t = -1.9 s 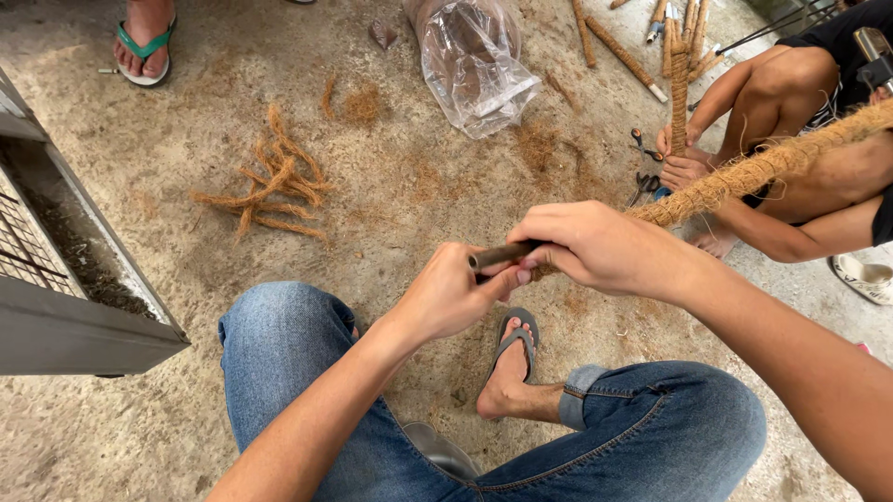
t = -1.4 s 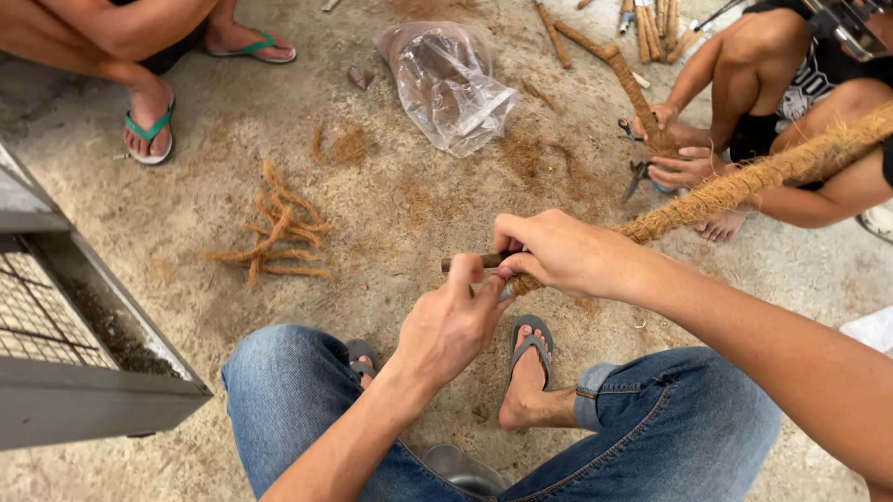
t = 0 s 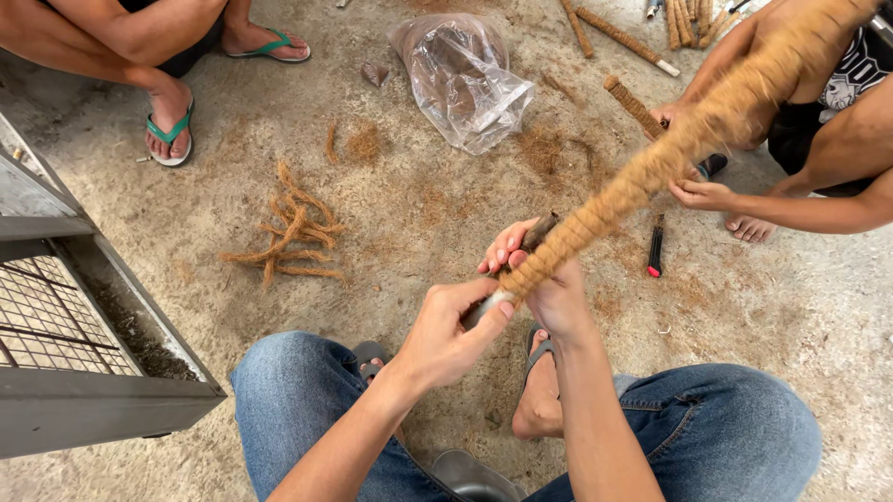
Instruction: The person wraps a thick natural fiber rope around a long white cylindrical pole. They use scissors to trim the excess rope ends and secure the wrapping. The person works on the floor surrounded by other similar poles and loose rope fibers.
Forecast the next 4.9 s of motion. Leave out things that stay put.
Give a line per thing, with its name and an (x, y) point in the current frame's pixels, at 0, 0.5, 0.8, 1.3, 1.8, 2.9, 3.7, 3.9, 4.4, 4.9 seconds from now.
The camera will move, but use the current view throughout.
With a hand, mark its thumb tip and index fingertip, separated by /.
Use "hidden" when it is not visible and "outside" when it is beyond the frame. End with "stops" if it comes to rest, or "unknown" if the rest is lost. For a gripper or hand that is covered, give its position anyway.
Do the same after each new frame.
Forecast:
long fiber-wrapped white pole: (656, 167) (705, 237) (663, 219) (588, 151) (619, 133) (536, 126) (499, 86) (528, 100) (486, 132) (452, 186)
short dark thread spool tube: (530, 240) (508, 259) (510, 261) (523, 300) (536, 281) (512, 265) (518, 250) (531, 226) (571, 248) (543, 298)
left hand: (507, 307)/(503, 309) (529, 336)/(508, 363) (513, 322)/(502, 339) (493, 286)/(493, 294) (494, 273)/(510, 262) (494, 287)/(475, 282) (492, 264)/(489, 254) (511, 245)/(508, 233) (514, 246)/(512, 227) (474, 317)/(472, 308)
right hand: (514, 253)/(514, 252) (512, 283)/(503, 272) (499, 279)/(499, 272) (510, 294)/(521, 284) (528, 287)/(537, 267) (501, 278)/(512, 247) (506, 258)/(505, 250) (519, 235)/(519, 230) (546, 230)/(539, 224) (528, 298)/(524, 299)

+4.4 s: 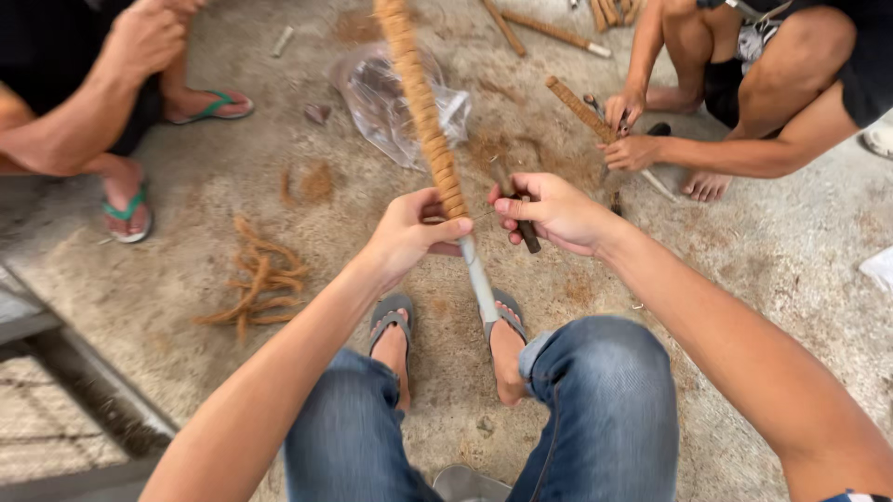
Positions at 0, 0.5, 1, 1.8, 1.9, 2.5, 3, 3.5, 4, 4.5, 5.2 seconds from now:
long fiber-wrapped white pole: (426, 119) (423, 175) (419, 213) (432, 207) (434, 207) (436, 231) (435, 220) (436, 204) (441, 192) (438, 189) (443, 221)
short dark thread spool tube: (522, 219) (523, 273) (509, 292) (519, 285) (519, 285) (516, 289) (521, 280) (523, 281) (527, 268) (522, 276) (522, 276)
small black and orange scissors: (593, 106) hidden hidden hidden hidden hidden hidden hidden hidden hidden (585, 191)
left hand: (466, 224)/(465, 206) (457, 298)/(456, 290) (444, 319)/(439, 311) (448, 305)/(446, 297) (448, 305)/(445, 296) (451, 303)/(449, 295) (451, 310)/(448, 302) (454, 314)/(450, 305) (458, 315)/(455, 308) (459, 311)/(454, 303) (463, 307)/(458, 297)
right hand: (497, 205)/(492, 200) (510, 275)/(506, 277) (506, 299)/(513, 297) (538, 268)/(547, 254) (561, 226)/(584, 206) (513, 286)/(516, 284) (516, 289)/(524, 282) (515, 289)/(526, 283) (514, 278)/(526, 269) (583, 232)/(583, 227) (574, 211)/(596, 194)

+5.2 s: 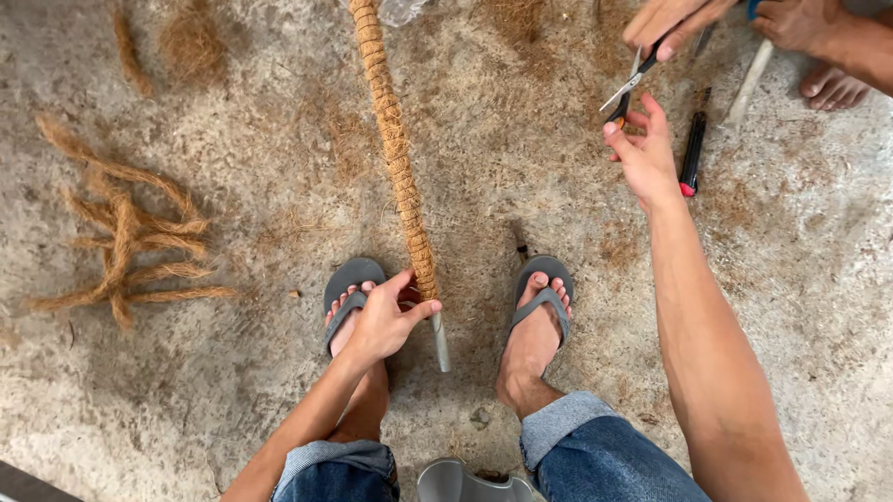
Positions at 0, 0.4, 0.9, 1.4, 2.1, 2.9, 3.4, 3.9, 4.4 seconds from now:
long fiber-wrapped white pole: (395, 153) (400, 160) (388, 127) (382, 128) (355, 93) (365, 119) (367, 129) (389, 231) outside
small black and orange scissors: (628, 86) (627, 114) (581, 198) (575, 203) (566, 247) (514, 272) (600, 268) hidden hidden
left hand: (439, 306)/(429, 281) (439, 308)/(431, 280) (440, 304)/(431, 277) (438, 303)/(428, 280) (433, 293)/(422, 273) (433, 296)/(422, 274) (423, 297)/(421, 262) (446, 434)/(442, 381) outside
right hand: (607, 127)/(644, 94) (609, 162)/(609, 151) (575, 237)/(585, 189) (576, 230)/(583, 186) (567, 257)/(555, 256) (521, 269)/(504, 281) (613, 277)/(631, 257) (465, 409)/(463, 403) outside

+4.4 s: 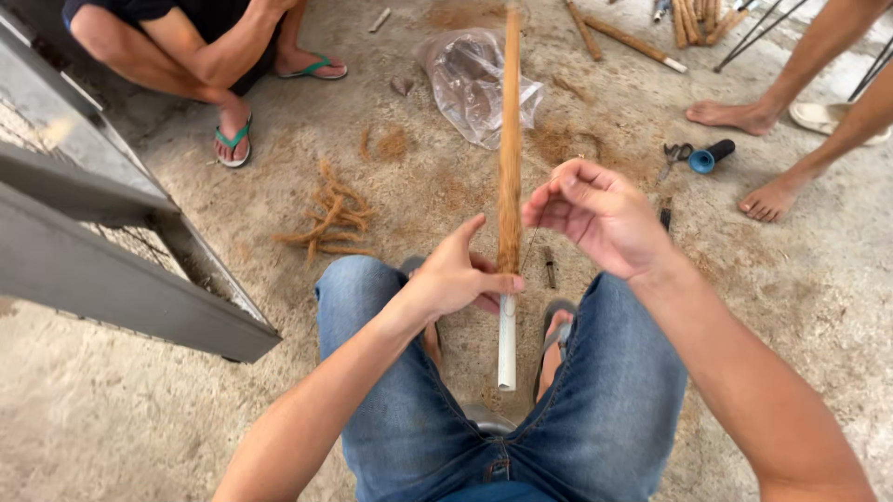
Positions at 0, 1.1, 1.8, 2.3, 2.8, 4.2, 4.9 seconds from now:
long fiber-wrapped white pole: (509, 188) (542, 272) (546, 229) (560, 209) (551, 225) (593, 198) (592, 186)
left hand: (518, 281)/(483, 221) (559, 219)/(563, 238) (542, 195)/(551, 197) (563, 226)/(556, 196) (554, 197)/(555, 176) (566, 202)/(571, 211) (576, 203)/(566, 223)
right hand: (570, 173)/(560, 186) (577, 94)/(574, 111) (571, 93)/(570, 108) (578, 103)/(573, 121) (563, 117)/(557, 126) (593, 215)/(604, 206) (590, 207)/(595, 192)

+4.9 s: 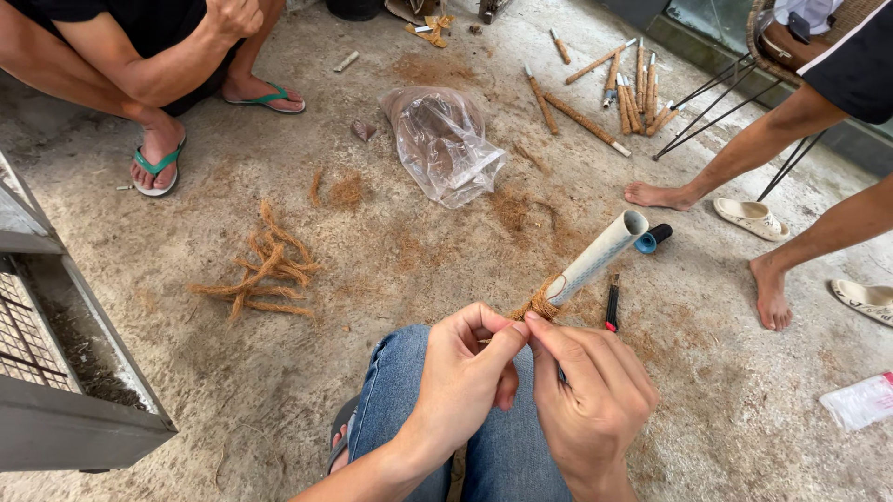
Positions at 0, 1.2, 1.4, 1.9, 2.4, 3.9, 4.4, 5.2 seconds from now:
long fiber-wrapped white pole: (534, 310) (543, 321) (540, 324) (541, 325) (541, 325) (539, 333) stops
left hand: (521, 323)/(514, 341) (532, 338)/(533, 322) (525, 340)/(528, 331) (524, 348)/(518, 338) (525, 352)/(529, 335) (537, 346)/(538, 361) (533, 356)/(532, 356) (537, 359)/(531, 348)
right hand: (535, 327)/(539, 315) (533, 343)/(542, 343) (529, 345)/(538, 346) (529, 346)/(533, 349) (542, 347)/(570, 358) (531, 366)/(538, 367) (547, 353)/(562, 349) (547, 355)/(557, 350)

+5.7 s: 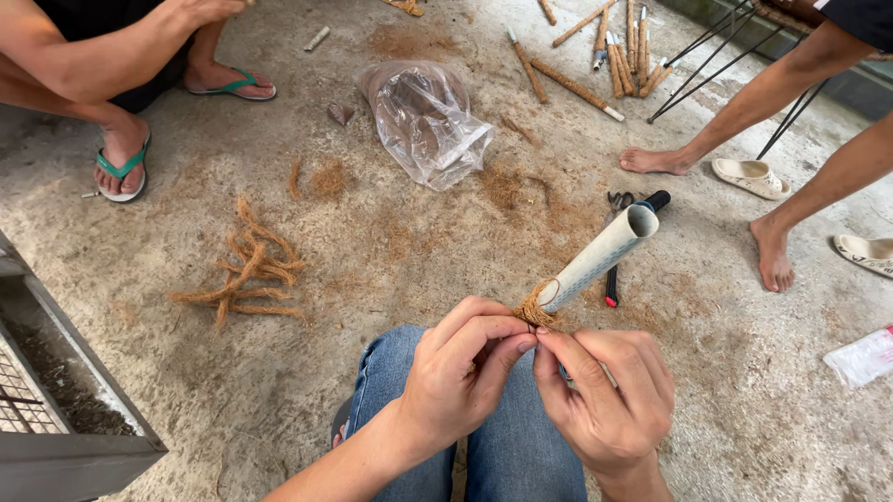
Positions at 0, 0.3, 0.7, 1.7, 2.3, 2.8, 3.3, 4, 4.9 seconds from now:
left hand: (531, 336)/(522, 326) (530, 346)/(524, 335) (531, 343)/(525, 332) (525, 343)/(516, 330) (506, 360)/(523, 324) (512, 356)/(522, 332) (511, 350)/(516, 329) (516, 350)/(516, 334) (516, 338)/(510, 321)

